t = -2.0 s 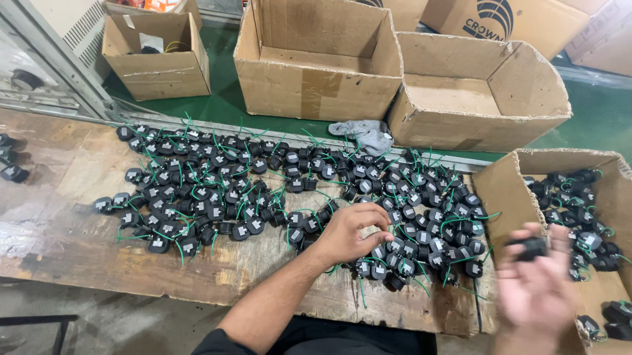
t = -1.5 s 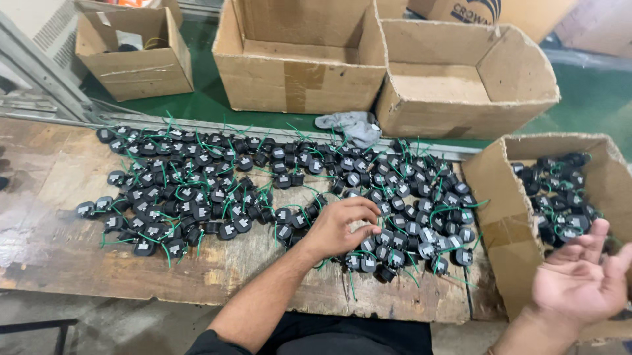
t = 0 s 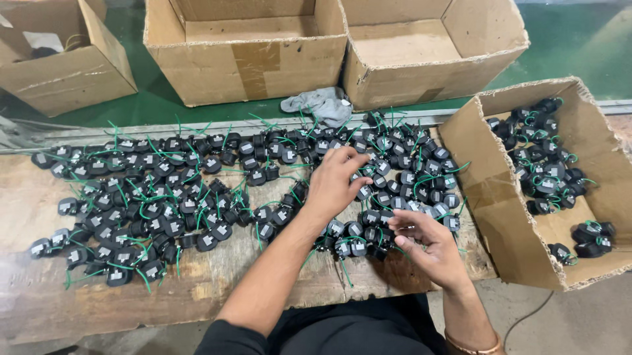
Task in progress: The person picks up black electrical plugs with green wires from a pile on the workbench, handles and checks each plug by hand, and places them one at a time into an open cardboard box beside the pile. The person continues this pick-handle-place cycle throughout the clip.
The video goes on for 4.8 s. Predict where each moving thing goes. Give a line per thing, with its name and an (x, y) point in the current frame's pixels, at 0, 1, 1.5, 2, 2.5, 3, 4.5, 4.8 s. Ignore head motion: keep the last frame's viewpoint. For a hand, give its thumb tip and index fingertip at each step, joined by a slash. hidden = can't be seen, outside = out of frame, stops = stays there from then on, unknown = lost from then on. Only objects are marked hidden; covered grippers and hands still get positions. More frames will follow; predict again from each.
black plug with green wire: hidden (383, 224) (383, 224) (420, 168) hidden hidden (387, 220) (380, 230)
black plug with green wire: hidden hidden hidden hidden hidden (382, 175) (377, 188) (368, 201)
left hand: (366, 182)/(363, 161) (378, 205)/(382, 202) (387, 215)/(382, 210) (350, 162)/(350, 158) (348, 159)/(348, 153) (373, 176)/(378, 164) (362, 186)/(374, 167) (353, 176)/(360, 156)
right hand: (398, 239)/(396, 213) (379, 237)/(379, 214) (378, 235)/(380, 215) (406, 169)/(407, 150) (376, 150)/(382, 144) (368, 176)/(369, 171) (384, 200)/(378, 169) (374, 212)/(368, 190)

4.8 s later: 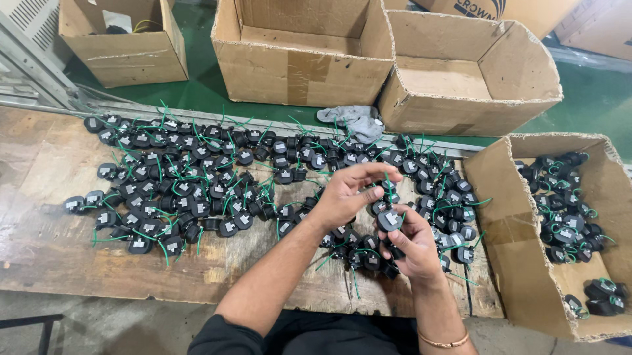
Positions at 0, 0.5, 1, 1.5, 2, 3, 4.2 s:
black plug with green wire: (396, 250) (397, 247) (406, 238) (416, 230) (405, 239) (398, 237) hidden
black plug with green wire: (390, 220) (395, 213) (388, 216) (426, 202) (415, 204) (404, 220) hidden
left hand: (381, 192)/(390, 175) (389, 209)/(385, 203) (392, 206)/(386, 197) (404, 218)/(401, 203) (412, 234)/(410, 222) (394, 210)/(400, 203) (373, 195)/(376, 173)
right hand: (393, 231)/(389, 210) (392, 225)/(395, 206) (383, 227)/(392, 210) (445, 208)/(429, 189) (447, 212)/(423, 187) (423, 226)/(416, 206) (505, 229)/(499, 211)

